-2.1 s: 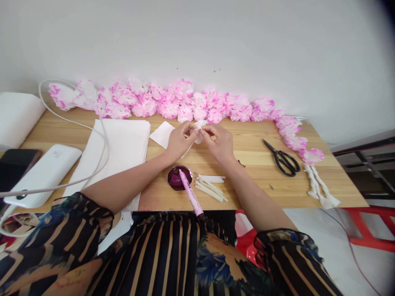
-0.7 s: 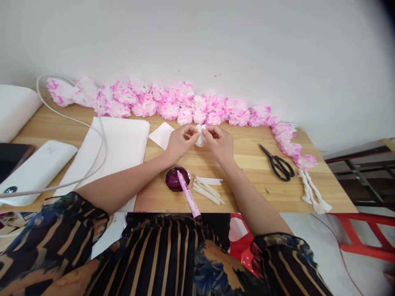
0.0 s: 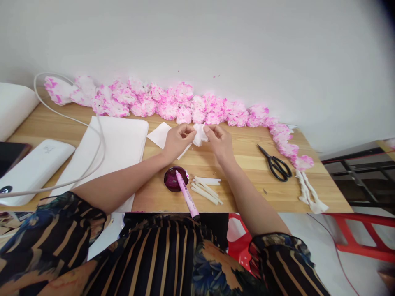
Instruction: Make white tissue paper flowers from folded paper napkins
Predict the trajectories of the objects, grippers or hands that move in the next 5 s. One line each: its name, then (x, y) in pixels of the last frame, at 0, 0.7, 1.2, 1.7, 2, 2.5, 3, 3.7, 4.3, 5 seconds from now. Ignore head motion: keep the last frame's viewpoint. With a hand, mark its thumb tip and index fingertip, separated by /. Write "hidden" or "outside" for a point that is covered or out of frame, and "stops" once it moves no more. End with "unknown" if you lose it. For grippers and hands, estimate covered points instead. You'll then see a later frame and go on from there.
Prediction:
white tissue paper flower: (199, 134) (197, 134) (196, 131) (196, 128) (196, 127) (199, 127) (196, 129) stops
left hand: (196, 132)/(194, 135) (192, 126)/(187, 133) (190, 120)/(190, 122) (193, 129)/(189, 120) (191, 129)/(189, 129) (199, 134)/(198, 133) (198, 132)/(197, 136) stops
right hand: (204, 128)/(203, 132) (204, 126)/(201, 132) (200, 133)/(201, 136) (205, 127)/(202, 129) (198, 135)/(197, 132) stops

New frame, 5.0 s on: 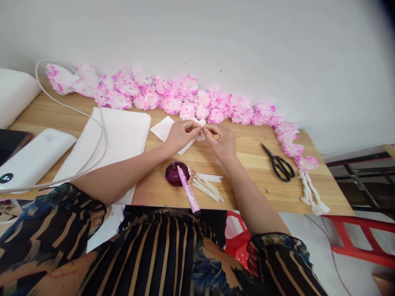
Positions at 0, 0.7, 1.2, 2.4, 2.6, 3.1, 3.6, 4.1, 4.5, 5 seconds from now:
left hand: (201, 129)/(200, 133) (198, 129)/(198, 132) (200, 127)/(197, 130) (198, 129)/(197, 122) (196, 130)/(196, 125) (197, 125)/(193, 116) (201, 130)/(202, 131) stops

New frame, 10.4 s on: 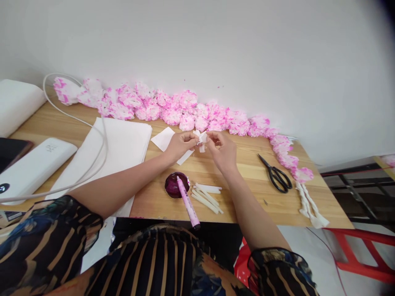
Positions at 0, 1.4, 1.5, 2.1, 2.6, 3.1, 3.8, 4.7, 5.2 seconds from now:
right hand: (207, 139)/(204, 135) (206, 140)/(204, 141) (208, 138)/(205, 137) (203, 141)/(202, 142) (203, 142)/(202, 146) (204, 141)/(203, 144) (206, 139)/(203, 141) (203, 141)/(200, 141) (202, 142)/(197, 143)

